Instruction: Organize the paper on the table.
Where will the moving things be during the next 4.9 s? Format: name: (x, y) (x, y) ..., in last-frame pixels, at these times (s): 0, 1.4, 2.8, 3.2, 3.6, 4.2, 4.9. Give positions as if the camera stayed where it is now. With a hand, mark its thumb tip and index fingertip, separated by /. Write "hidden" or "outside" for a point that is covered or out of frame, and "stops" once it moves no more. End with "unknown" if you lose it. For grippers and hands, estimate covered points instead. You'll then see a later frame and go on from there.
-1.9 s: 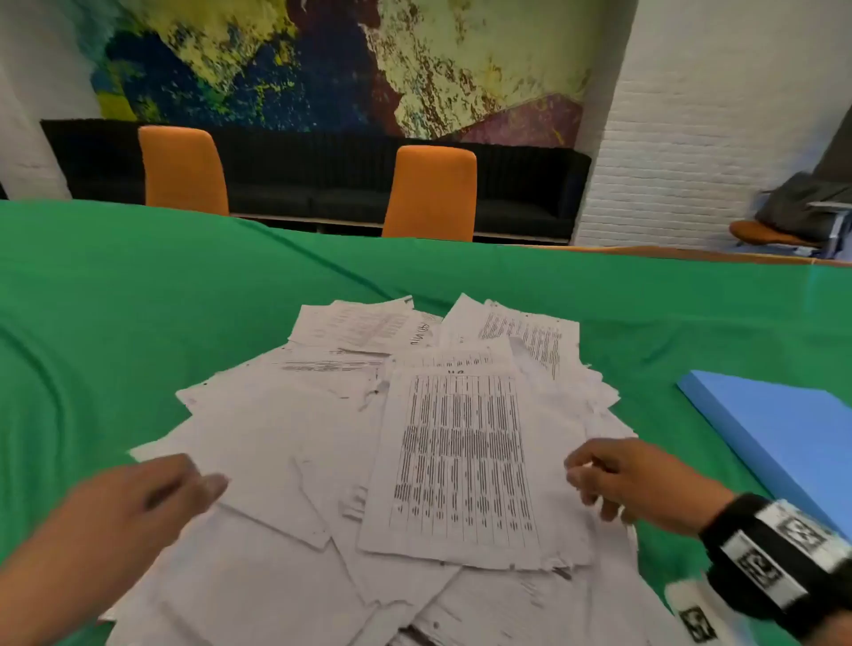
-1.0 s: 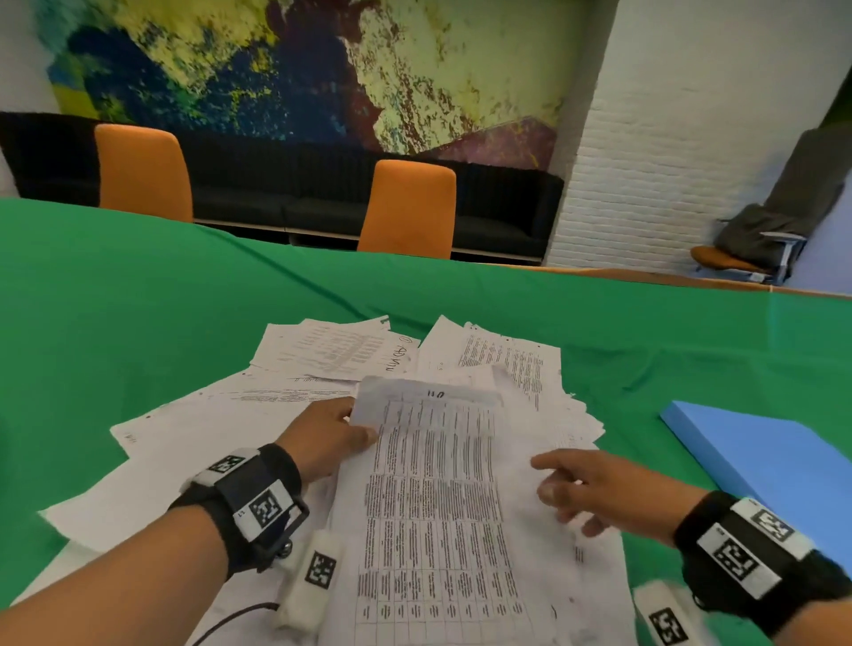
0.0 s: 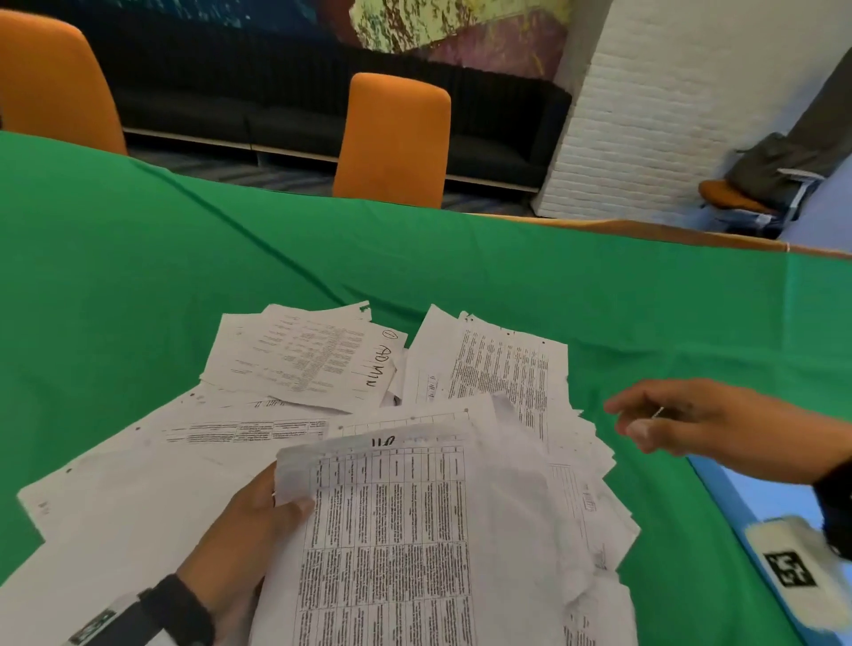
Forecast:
stack of printed papers marked admin: (406, 539) (410, 611) (457, 573) outside outside (557, 637) (498, 560)
left hand: (308, 507)/(332, 474) outside/(263, 621) (300, 590)/(299, 602) (313, 599)/(316, 591) (367, 609)/(361, 559) (380, 595)/(357, 514) (365, 487)/(328, 467)
right hand: (629, 429)/(595, 408) (637, 533)/(619, 505) (697, 538)/(688, 502) outside outside outside (562, 536)/(549, 518)

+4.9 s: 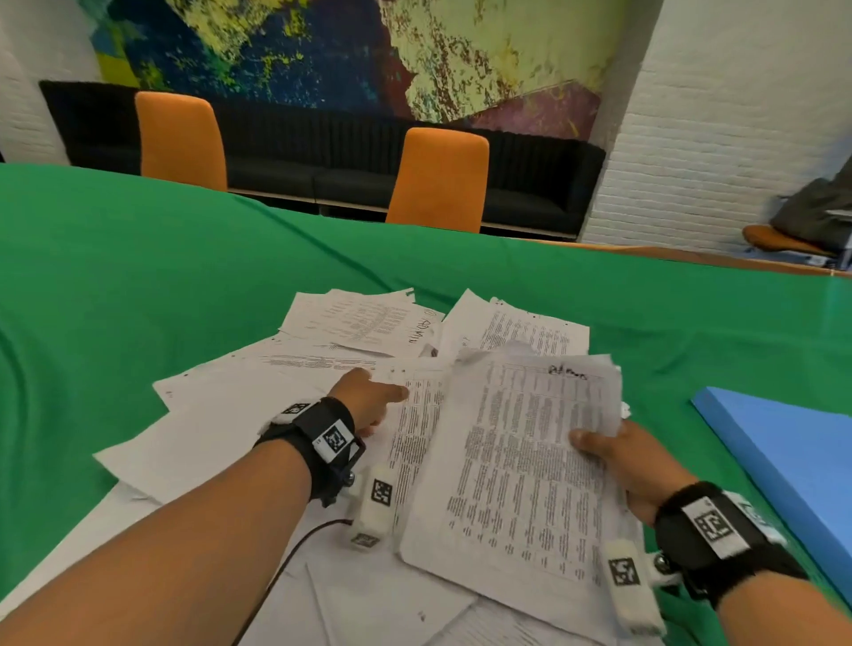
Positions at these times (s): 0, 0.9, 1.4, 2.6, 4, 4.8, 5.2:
stack of printed papers marked admin: (519, 473) (574, 414) (586, 505) (595, 509) (613, 467) (497, 480) (599, 537)
white sheet with printed table: hidden (426, 619) (423, 552) (457, 407) (345, 522) (344, 525) hidden
left hand: (408, 390)/(378, 384) (455, 351)/(465, 313) (386, 482)/(367, 409) (338, 468)/(357, 457) (333, 450)/(328, 411) (377, 423)/(384, 416) (346, 479)/(329, 444)
right hand: (573, 439)/(563, 430) (633, 399)/(616, 374) (638, 503)/(622, 483) (646, 504)/(634, 479) (684, 462)/(667, 428) (569, 462)/(549, 421) (650, 508)/(639, 462)

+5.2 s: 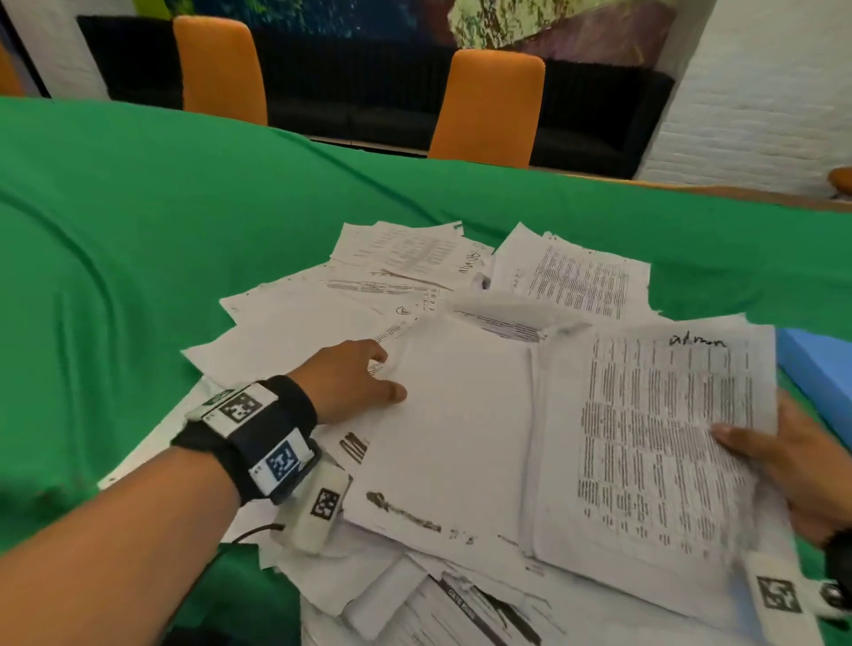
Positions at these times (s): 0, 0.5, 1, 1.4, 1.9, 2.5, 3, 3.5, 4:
stack of printed papers marked admin: (652, 459) (651, 471) (651, 469) (648, 469) (725, 408) (703, 378) (594, 457) (604, 455) (645, 441)
white sheets with dark smudge: (453, 433) (457, 435) (453, 440) (477, 463) (636, 196) (452, 449) (410, 416) (370, 272) (456, 391)
left hand: (407, 388)/(387, 358) (395, 357)/(397, 374) (412, 414)/(387, 394) (457, 414)/(427, 408) (412, 209)/(413, 193) (372, 366)/(378, 375) (375, 375)/(374, 376) (324, 182)/(325, 186) (405, 303)/(400, 314)
right hand: (712, 434)/(703, 390) (709, 445)/(690, 417) (707, 452)/(687, 415) (699, 448)/(688, 417) (802, 406)/(774, 374) (767, 374)/(751, 335) (661, 436)/(647, 406) (677, 438)/(660, 402) (709, 442)/(701, 399)

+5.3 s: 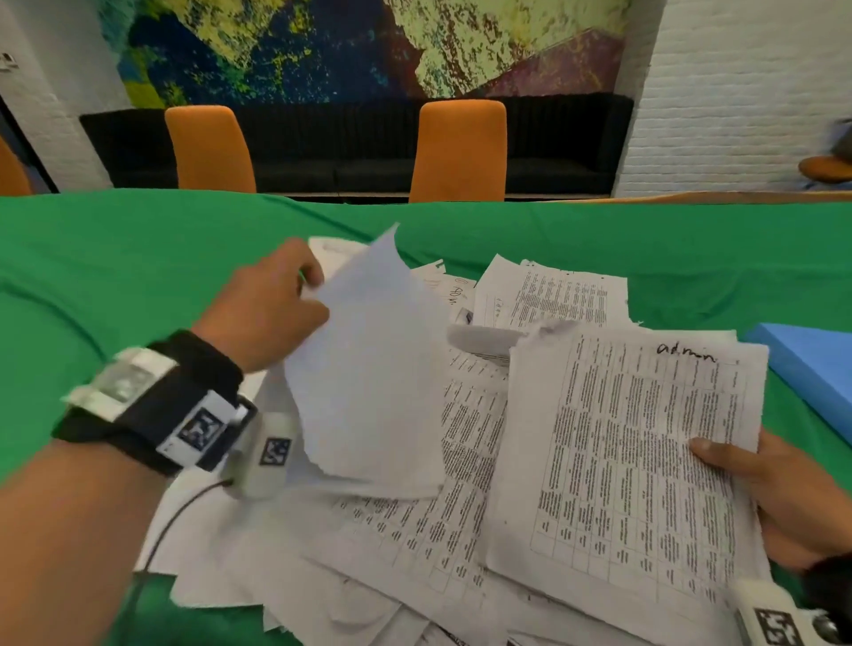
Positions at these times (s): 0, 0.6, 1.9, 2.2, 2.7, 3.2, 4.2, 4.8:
stack of printed papers marked admin: (632, 473) (718, 420) (524, 444) (560, 401) (593, 479) (545, 394) (609, 357) (593, 402)
white sheets with dark smudge: (373, 366) (438, 420) hidden hidden hidden hidden hidden hidden
printed table sheet: hidden hidden hidden hidden (401, 525) (400, 323) hidden hidden
printed table sheet: hidden hidden hidden hidden hidden hidden (428, 512) (384, 397)
left hand: (320, 308)/(319, 290) (503, 485)/(525, 408) (466, 411)/(468, 375) (474, 403)/(482, 365) (393, 502)/(365, 426) (435, 358)/(439, 346) (434, 446)/(415, 388) (325, 387)/(333, 381)
right hand: (694, 448)/(673, 421) (795, 424)/(774, 414) (586, 422)/(582, 380) (637, 427)/(598, 401) (664, 489)/(637, 472) (624, 417)/(591, 386) (643, 376)/(627, 373) unknown

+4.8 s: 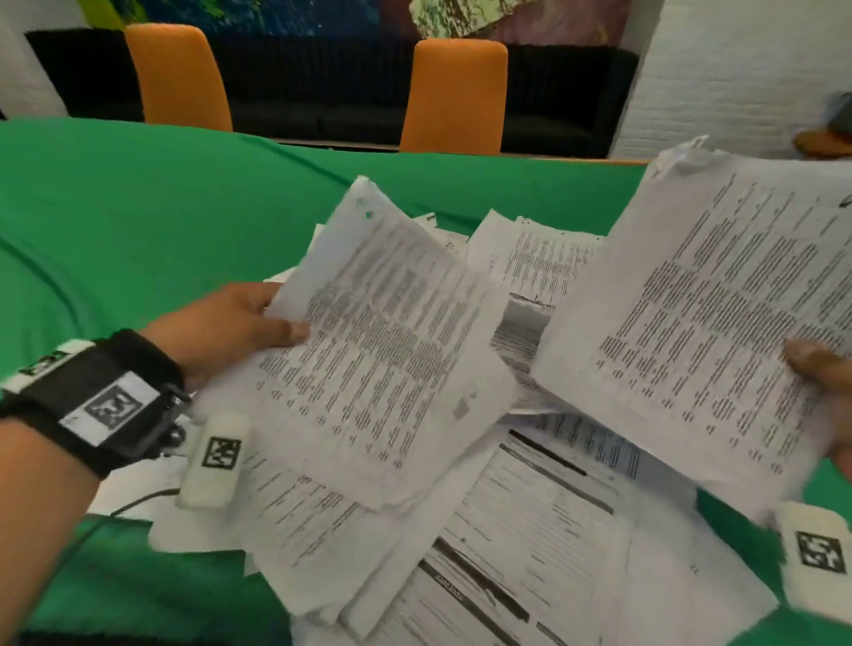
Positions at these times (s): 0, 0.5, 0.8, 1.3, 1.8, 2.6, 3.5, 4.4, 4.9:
stack of printed papers marked admin: (590, 356) (574, 392) (518, 394) (591, 435) (601, 341) (558, 313) (633, 423) (743, 389) (755, 370)
printed table sheet: (373, 346) (370, 380) (391, 285) hidden hidden hidden hidden hidden hidden
printed sheets with torn edge: (326, 519) (326, 519) (347, 465) (364, 418) (430, 343) hidden hidden hidden hidden
printed table sheets marked IT: hidden hidden hidden hidden hidden hidden (468, 347) (560, 358) (520, 268)
left hand: (310, 333)/(319, 328) (339, 400)/(360, 349) (408, 376)/(427, 343) (353, 385)/(317, 331) (404, 328)/(413, 303) (461, 313)/(416, 253) (274, 338)/(297, 345) (511, 359)/(521, 365) (489, 159)/(496, 182)

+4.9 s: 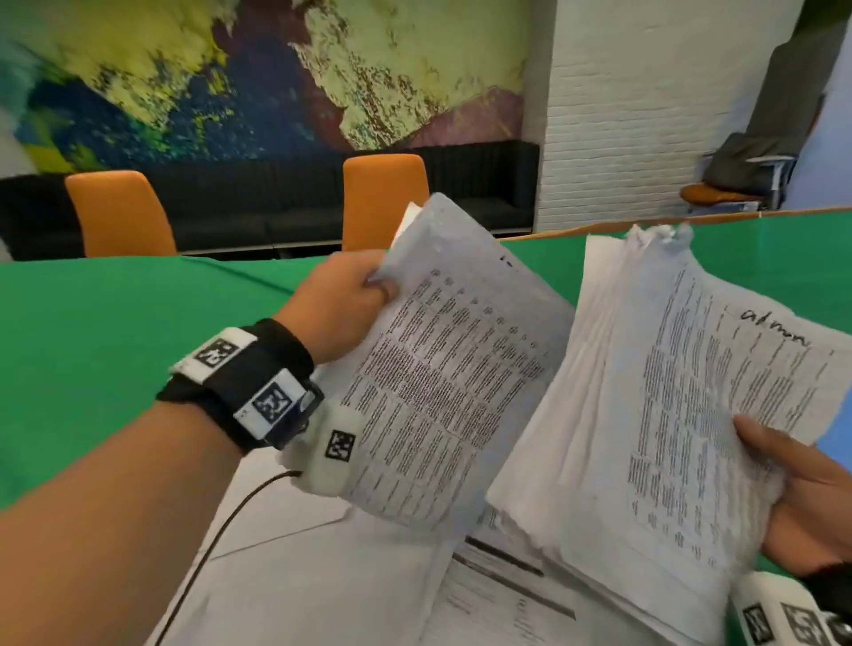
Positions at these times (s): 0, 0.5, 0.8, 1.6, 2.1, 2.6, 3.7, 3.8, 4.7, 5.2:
stack of printed papers marked admin: (672, 426) (662, 409) (536, 435) (530, 448) (578, 444) (496, 510) (431, 457) (425, 425) (447, 445) (454, 301)
printed table sheets marked IT: (439, 373) (321, 525) (345, 467) hidden hidden hidden hidden hidden hidden hidden
printed sheets with handwriting: (411, 548) (411, 548) (371, 546) (281, 541) (305, 585) (302, 582) hidden hidden hidden hidden
left hand: (390, 288)/(398, 308) (248, 433)/(252, 462) (272, 413)/(291, 397) (282, 488)/(301, 472) (302, 493)/(288, 491) (348, 507)/(343, 488) (369, 459)/(376, 402) (349, 435)/(363, 377) (361, 466)/(326, 386) (337, 400)/(319, 322)
right hand: (791, 445)/(738, 399) (704, 418)/(685, 390) (582, 409)/(552, 382) (582, 434)/(565, 411) (623, 429)/(599, 389) (549, 495)/(526, 461) (487, 425)/(479, 391) (504, 391)/(489, 346) (486, 435)/(492, 438) (523, 336)/(504, 305)

